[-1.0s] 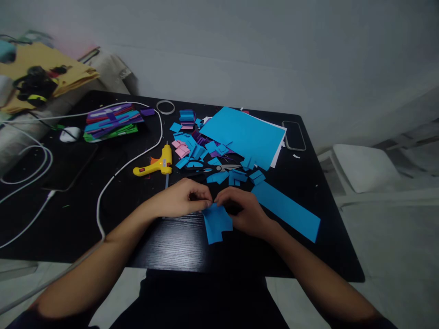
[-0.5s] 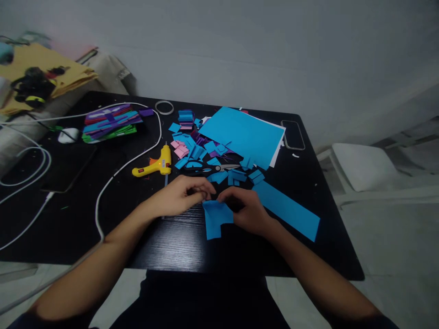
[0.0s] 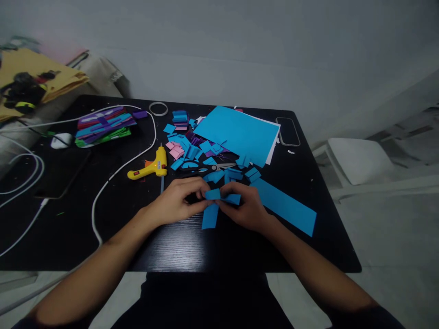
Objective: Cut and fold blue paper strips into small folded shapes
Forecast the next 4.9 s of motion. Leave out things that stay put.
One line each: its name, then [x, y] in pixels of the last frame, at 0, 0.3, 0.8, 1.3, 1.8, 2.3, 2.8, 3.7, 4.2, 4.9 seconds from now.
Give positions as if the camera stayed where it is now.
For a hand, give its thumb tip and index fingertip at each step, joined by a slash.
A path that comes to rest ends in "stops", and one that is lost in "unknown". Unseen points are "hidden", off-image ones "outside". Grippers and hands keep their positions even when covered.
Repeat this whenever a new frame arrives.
creased blue paper cutout: [215, 204] [214, 202] [213, 194] [215, 191] [208, 200] [217, 189] [215, 189] [219, 211] [218, 189] [218, 190]
left hand: [209, 202]/[210, 200] [209, 200]/[211, 197] [211, 197]/[206, 192] [214, 192]/[209, 190] [208, 189]/[210, 189] [204, 185]/[211, 178] [215, 189]/[210, 192] [212, 195]/[212, 194] [216, 193]/[210, 190] [217, 189]/[213, 192]
right hand: [218, 203]/[220, 199] [217, 202]/[219, 198] [215, 201]/[221, 190] [219, 194]/[221, 187] [226, 184]/[227, 176] [219, 189]/[221, 190] [215, 194]/[219, 193] [225, 196]/[218, 195] [218, 192]/[224, 198] [218, 189]/[223, 196]

